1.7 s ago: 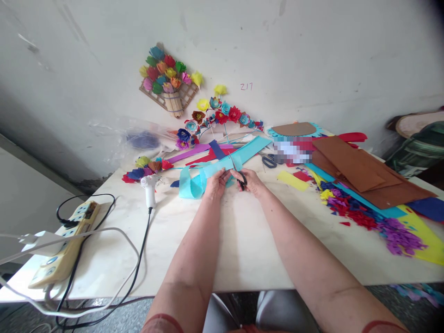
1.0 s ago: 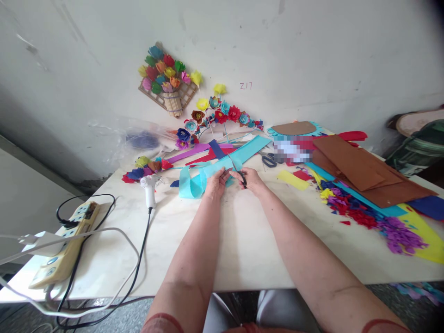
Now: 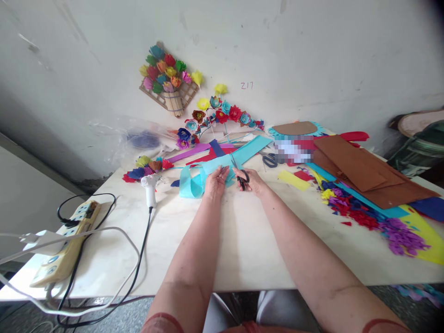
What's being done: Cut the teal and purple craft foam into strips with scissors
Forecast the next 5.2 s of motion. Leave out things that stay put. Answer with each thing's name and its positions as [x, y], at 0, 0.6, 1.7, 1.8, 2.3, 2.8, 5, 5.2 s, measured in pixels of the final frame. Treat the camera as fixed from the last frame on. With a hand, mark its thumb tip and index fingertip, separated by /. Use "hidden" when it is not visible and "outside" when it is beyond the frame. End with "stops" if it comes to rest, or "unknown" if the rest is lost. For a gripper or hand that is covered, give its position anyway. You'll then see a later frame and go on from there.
black-handled scissors: [240, 174] [239, 176] [232, 180] [232, 180] [232, 180] [232, 180] [238, 177] [238, 176]
right hand: [232, 168]/[236, 176] [231, 171]/[235, 178] [221, 177]/[231, 181] [221, 177]/[231, 182] [221, 177]/[232, 182] [220, 179]/[230, 181] [227, 176]/[235, 178] [227, 174]/[237, 178]

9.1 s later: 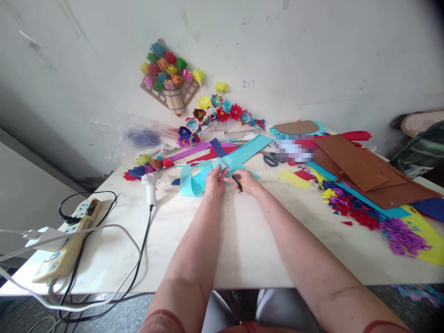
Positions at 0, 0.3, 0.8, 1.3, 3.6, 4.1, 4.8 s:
black-handled scissors: [235, 179] [236, 179] [237, 177] [236, 177] hidden hidden [249, 166]
left hand: [220, 166]/[217, 168] [221, 165]/[218, 166] [224, 166]/[220, 169] [224, 166]/[220, 170] [209, 176]/[201, 169] [209, 175]/[204, 166] [224, 173]/[227, 160]

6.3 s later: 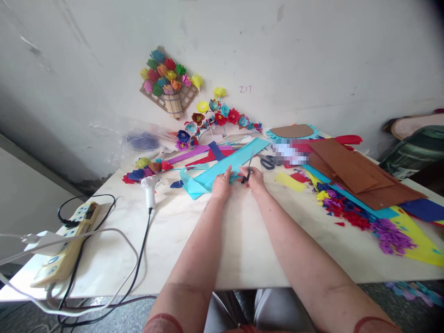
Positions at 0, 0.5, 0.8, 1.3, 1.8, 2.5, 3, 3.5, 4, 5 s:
thin light teal strip: [206, 183] [206, 184] [206, 183] [205, 179] [209, 180] [209, 176] [209, 172] [209, 173] [210, 172] [204, 173]
left hand: [226, 183]/[232, 166] [226, 180]/[234, 162] [225, 178]/[232, 163] [227, 173]/[231, 164] [248, 175]/[245, 188] [233, 170]/[231, 170] [224, 168]/[221, 169] [226, 170]/[224, 169] [228, 170]/[226, 170] [218, 167]/[218, 167]
right hand: [238, 167]/[244, 169] [243, 166]/[252, 166] [248, 165]/[252, 164] [242, 166]/[249, 162] [246, 166]/[254, 163] [244, 166]/[251, 166] [242, 168]/[249, 164] [238, 168]/[245, 165] [240, 166]/[247, 163] [234, 170]/[237, 170]

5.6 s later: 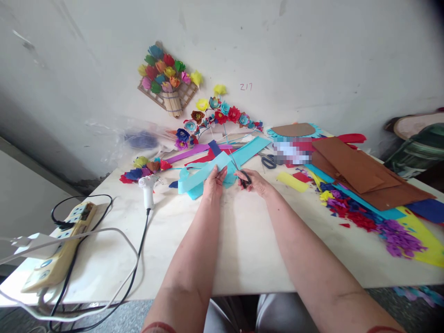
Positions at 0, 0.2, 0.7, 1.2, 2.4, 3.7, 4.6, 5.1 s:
right hand: [236, 174]/[240, 180] [234, 177]/[236, 180] [231, 180]/[233, 182] [230, 180]/[233, 182] [228, 182]/[232, 182] [228, 179]/[234, 181] [231, 176]/[235, 179] [233, 173]/[237, 179]

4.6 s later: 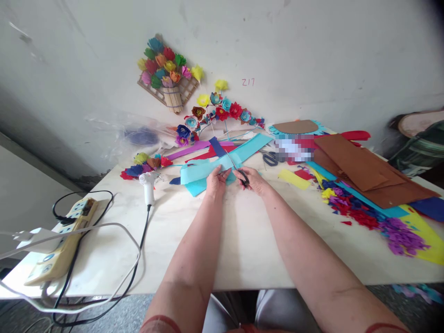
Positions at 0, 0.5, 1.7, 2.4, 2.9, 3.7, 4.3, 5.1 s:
right hand: [232, 173]/[236, 176] [234, 170]/[238, 176] [232, 172]/[238, 176] [234, 168]/[240, 174] [238, 166]/[236, 174] [228, 174]/[237, 180] stops

